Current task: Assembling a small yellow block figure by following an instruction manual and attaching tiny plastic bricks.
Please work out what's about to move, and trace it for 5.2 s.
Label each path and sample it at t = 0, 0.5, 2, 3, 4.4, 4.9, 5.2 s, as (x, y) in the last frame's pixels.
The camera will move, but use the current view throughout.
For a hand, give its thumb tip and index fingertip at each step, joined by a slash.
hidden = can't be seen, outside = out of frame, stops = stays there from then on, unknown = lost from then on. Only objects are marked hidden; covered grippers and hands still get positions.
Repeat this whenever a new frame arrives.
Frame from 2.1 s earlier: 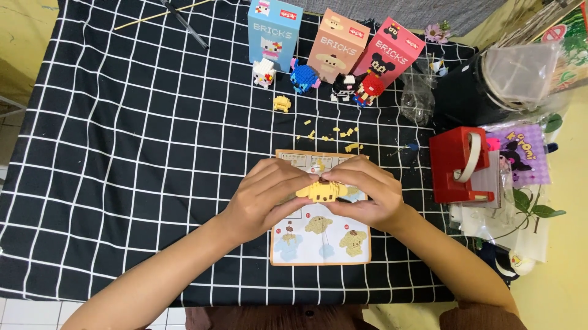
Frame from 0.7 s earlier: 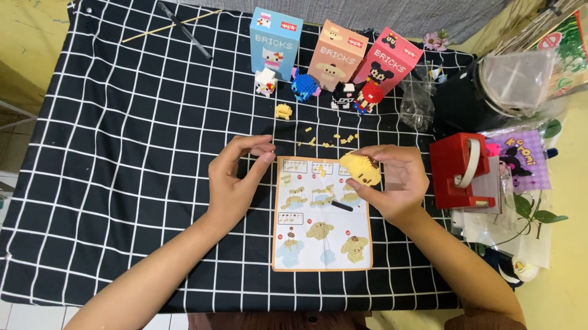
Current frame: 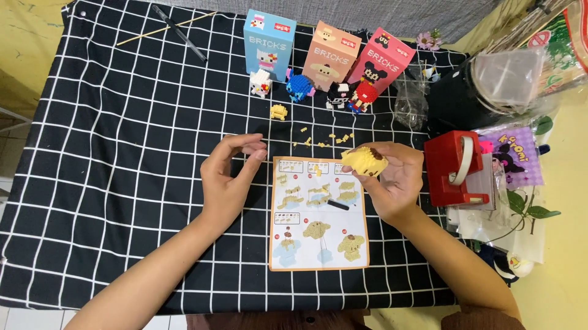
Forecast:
yellow brick dog head with brown hat: (365, 160) (358, 169) (333, 179) (318, 207) stops
yellow brick figure body: (278, 112) (278, 112) (279, 111) (327, 183) (320, 176) stops
left hand: (262, 151)/(261, 137) (277, 165)/(274, 151) (268, 135)/(274, 115) (319, 199)/(321, 150) (319, 192)/(321, 163) stops
right hand: (360, 172)/(386, 151) (355, 180)/(373, 159) (336, 193)/(334, 167) (343, 185)/(334, 177) (330, 186)/(325, 169) (325, 181)/(324, 167) (329, 181)/(324, 166)

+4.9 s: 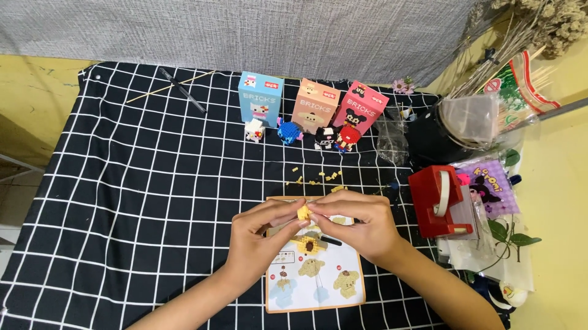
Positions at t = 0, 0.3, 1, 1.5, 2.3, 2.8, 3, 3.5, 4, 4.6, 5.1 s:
yellow brick figure body: (304, 214) (304, 214) (302, 206) (298, 203) (289, 218) stops
small flat yellow brick section: hidden hidden hidden hidden (271, 182) (268, 181) (268, 181) (274, 187) (295, 220) (303, 233) (303, 235)
tiny yellow brick: hidden hidden hidden hidden hidden (340, 187) (339, 188) (339, 181) (317, 221) (311, 232) (309, 235)
left hand: (306, 226)/(305, 201) (306, 227)/(307, 201) (303, 219)/(300, 203) (299, 217)/(297, 197) (271, 190)/(268, 172) (267, 190)/(264, 170) (268, 191)/(264, 171) (275, 196)/(271, 176) (297, 230)/(294, 212) (303, 245)/(300, 226) (304, 245)/(302, 229)
right hand: (312, 221)/(309, 208) (315, 220)/(310, 207) (311, 214)/(308, 203) (308, 215)/(304, 202) (292, 220)/(288, 221) (351, 184)/(344, 185) (347, 190)/(341, 188) (344, 186)/(340, 183) (324, 229)/(318, 214) (316, 239)/(311, 228) (315, 239)/(309, 231)

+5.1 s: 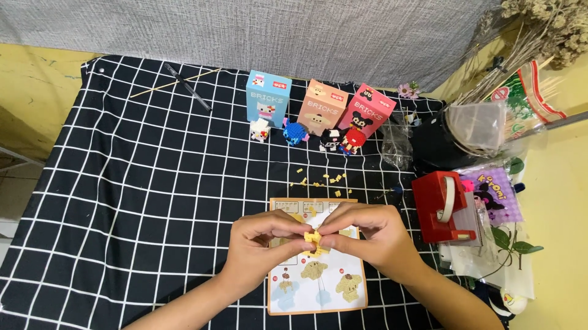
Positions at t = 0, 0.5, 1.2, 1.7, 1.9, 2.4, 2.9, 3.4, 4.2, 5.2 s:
yellow brick figure body: (298, 217) (298, 217) (298, 217) (298, 217) (293, 218) (315, 187) (305, 202) (302, 204) (309, 234) (301, 246)
small flat yellow brick section: (311, 237) (312, 242) (310, 241) (278, 184) (275, 181) (293, 198) (300, 205) (299, 207) hidden hidden
left hand: (312, 248)/(310, 231) (315, 252)/(311, 236) (312, 252)/(304, 239) (275, 191)/(274, 173) (272, 187)/(273, 170) (292, 206)/(289, 185) (300, 211)/(298, 195) (299, 213)/(297, 195) (305, 250)/(300, 213) (307, 263)/(302, 235)
right hand: (323, 242)/(318, 233) (322, 249)/(321, 242) (321, 244)/(315, 237) (311, 216)/(296, 208) (303, 225)/(289, 215) (319, 201)/(316, 178) (310, 215)/(307, 196) (308, 215)/(303, 200) (322, 242)/(317, 219) (310, 260)/(313, 237)

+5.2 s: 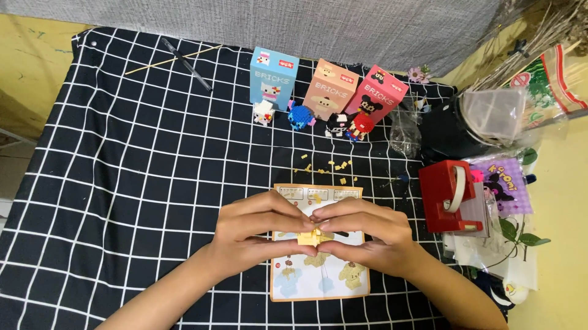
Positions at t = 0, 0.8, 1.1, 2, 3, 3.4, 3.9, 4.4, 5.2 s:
yellow brick figure body: (310, 237) (315, 250) (317, 247) (311, 255) (308, 243) (310, 241) (305, 230) (301, 219) (297, 207)
small flat yellow brick section: hidden hidden hidden (326, 262) (319, 241) (320, 240) (317, 230) (313, 217) (311, 212)
left hand: (316, 255)/(312, 227) (315, 258)/(317, 247) (317, 259)/(319, 253) (319, 272)/(311, 247) (319, 247)/(319, 235) (318, 245)/(322, 233) (318, 238)/(316, 225) (313, 228)/(312, 214) (314, 224)/(314, 201)
right hand: (318, 251)/(322, 228) (325, 255)/(324, 243) (330, 255)/(328, 247) (333, 260)/(330, 252) (322, 242)/(327, 235) (325, 240)/(326, 235) (321, 235)/(324, 225) (317, 223)/(321, 216) (318, 220)/(316, 210)

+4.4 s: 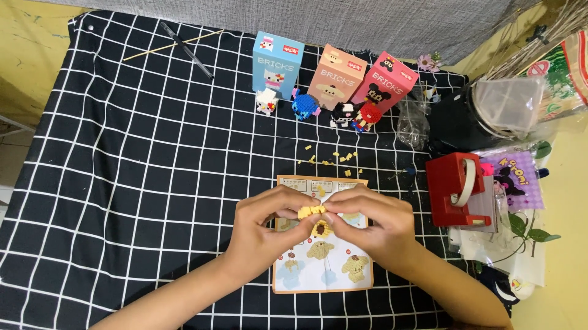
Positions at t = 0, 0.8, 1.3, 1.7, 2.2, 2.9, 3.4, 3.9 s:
yellow brick figure body: (306, 212) (302, 199) (300, 192) (300, 192) (300, 192) (300, 192) (300, 192) hidden
small flat yellow brick section: (318, 210) (316, 205) (323, 231) (325, 232) (325, 233) (324, 231) (320, 221) (314, 203)
left hand: (319, 221)/(318, 207) (320, 217)/(320, 193) (324, 240)/(322, 225) (324, 240)/(323, 227) (325, 244)/(325, 228) (323, 242)/(322, 227) (319, 232)/(317, 223) (316, 213)/(312, 205)
right hand: (323, 216)/(327, 209) (323, 213)/(322, 203) (328, 238)/(330, 225) (330, 238)/(332, 227) (335, 240)/(336, 227) (332, 238)/(332, 229) (329, 228)/(329, 223) (317, 222)/(323, 203)

